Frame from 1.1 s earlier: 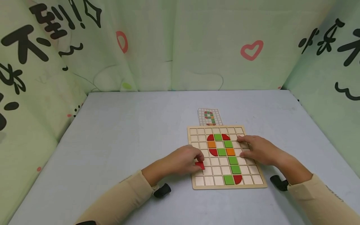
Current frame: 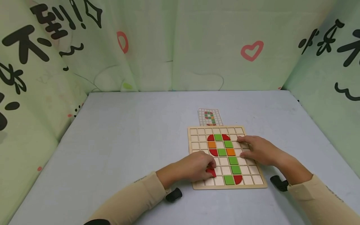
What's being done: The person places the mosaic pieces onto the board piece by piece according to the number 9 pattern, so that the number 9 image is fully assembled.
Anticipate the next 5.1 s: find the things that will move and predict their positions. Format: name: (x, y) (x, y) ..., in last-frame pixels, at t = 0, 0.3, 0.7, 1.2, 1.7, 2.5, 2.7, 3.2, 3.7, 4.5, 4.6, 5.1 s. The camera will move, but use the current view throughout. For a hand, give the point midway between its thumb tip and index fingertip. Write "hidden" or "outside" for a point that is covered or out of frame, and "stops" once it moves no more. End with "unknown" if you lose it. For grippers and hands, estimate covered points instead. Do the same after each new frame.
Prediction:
red quarter-circle mosaic piece: (212, 173) (213, 174) (215, 174) (219, 178) (221, 180) stops
left hand: (219, 171) (221, 171) (223, 172) (225, 175) stops

